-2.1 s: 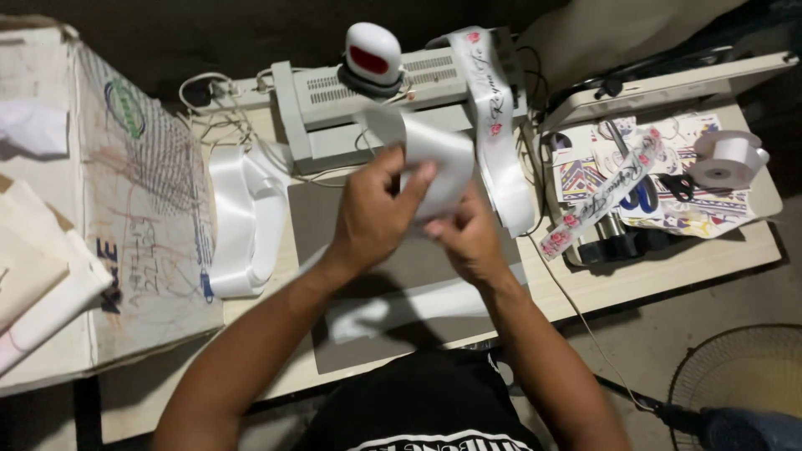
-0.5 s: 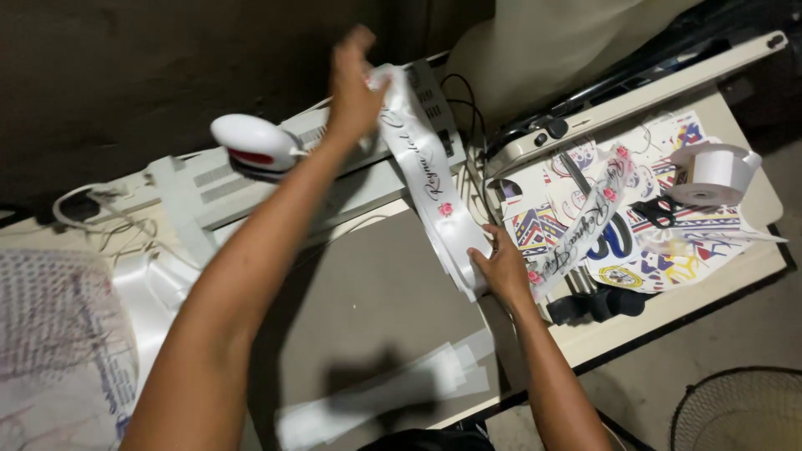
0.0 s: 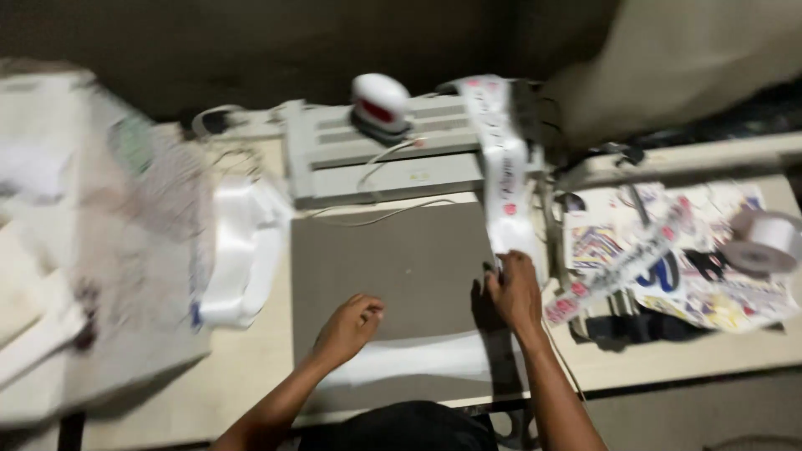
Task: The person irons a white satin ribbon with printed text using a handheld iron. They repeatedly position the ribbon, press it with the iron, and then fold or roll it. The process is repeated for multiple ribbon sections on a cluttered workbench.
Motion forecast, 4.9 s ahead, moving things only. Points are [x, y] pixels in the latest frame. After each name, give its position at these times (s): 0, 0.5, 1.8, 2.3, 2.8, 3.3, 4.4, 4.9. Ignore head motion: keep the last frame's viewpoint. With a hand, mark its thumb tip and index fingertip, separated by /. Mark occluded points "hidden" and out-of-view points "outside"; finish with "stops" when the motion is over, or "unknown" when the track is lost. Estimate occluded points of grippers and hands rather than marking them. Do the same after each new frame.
white satin ribbon printed with text and roses: [504, 163] [500, 147] stops
plain white satin ribbon: [229, 251] [229, 251] [195, 229] [182, 233] [326, 251] [348, 291] [406, 288] [393, 273]
left hand: [380, 315]/[381, 309] [250, 280]/[240, 268] [189, 299]/[188, 309] [166, 296]/[158, 303] [287, 321]/[288, 292] [311, 330]/[330, 310] [333, 330]/[348, 322] [301, 301]/[320, 290]
right hand: [490, 274]/[501, 254] [375, 329]/[380, 312] [244, 328]/[250, 320] [190, 276]/[205, 275] [331, 211]/[323, 206] [357, 305]/[349, 271] [461, 234]/[474, 212] [487, 256]/[473, 237]

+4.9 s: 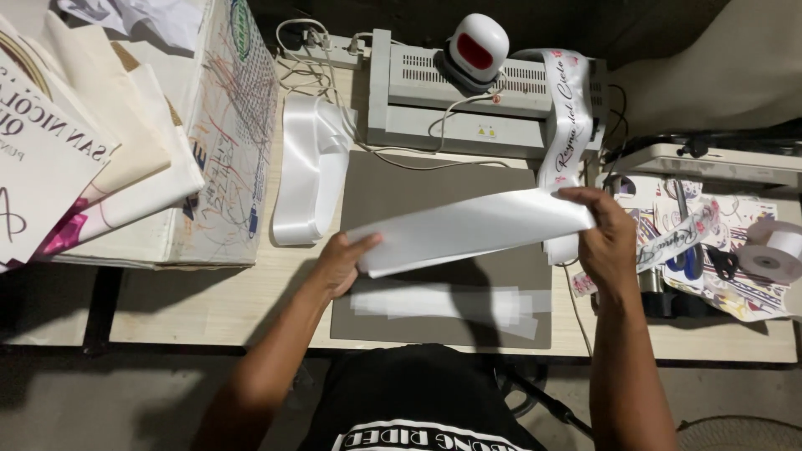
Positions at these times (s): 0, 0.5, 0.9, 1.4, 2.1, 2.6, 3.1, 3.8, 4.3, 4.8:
plain white satin ribbon: [466, 229] [449, 236] [442, 224] stops
left hand: [381, 241]/[389, 239] [367, 229]/[363, 214] [359, 221]/[346, 197] [356, 215]/[354, 204] [352, 210]/[353, 203] [348, 208]/[349, 203] [343, 210]/[343, 212] stops
right hand: [574, 212]/[564, 194] [540, 237]/[564, 210] [538, 231]/[544, 210] [538, 228]/[538, 222] [541, 228]/[541, 219] [546, 222]/[547, 221] [551, 216]/[545, 214] [551, 215]/[549, 212] [554, 221]/[546, 220] [555, 219]/[552, 211]

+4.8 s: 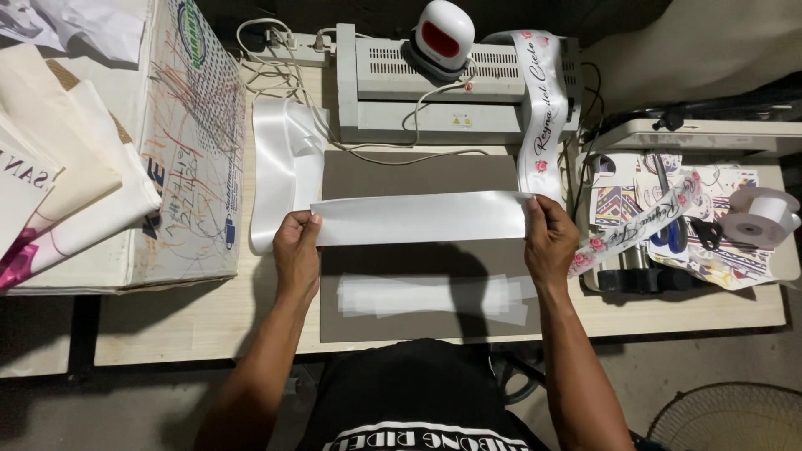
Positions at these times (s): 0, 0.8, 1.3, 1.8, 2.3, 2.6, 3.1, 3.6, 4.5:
plain white satin ribbon: [420, 217] [420, 260] [422, 258] [421, 254] [431, 241] [444, 232] [471, 230] [445, 240] [432, 252]
left hand: [317, 216]/[318, 218] [430, 247]/[426, 233] [412, 232]/[407, 233] [406, 234]/[402, 234] [417, 232]/[416, 230] [426, 243]/[412, 202] [381, 259]/[380, 260] [330, 244]/[321, 240] [307, 248]/[305, 236]
right hand: [533, 202]/[530, 195] [435, 245]/[435, 236] [429, 247]/[435, 243] [435, 253]/[452, 254] [476, 239]/[437, 246] [462, 226]/[449, 225] [578, 193]/[562, 176] [581, 232]/[585, 229] [565, 244]/[577, 244]

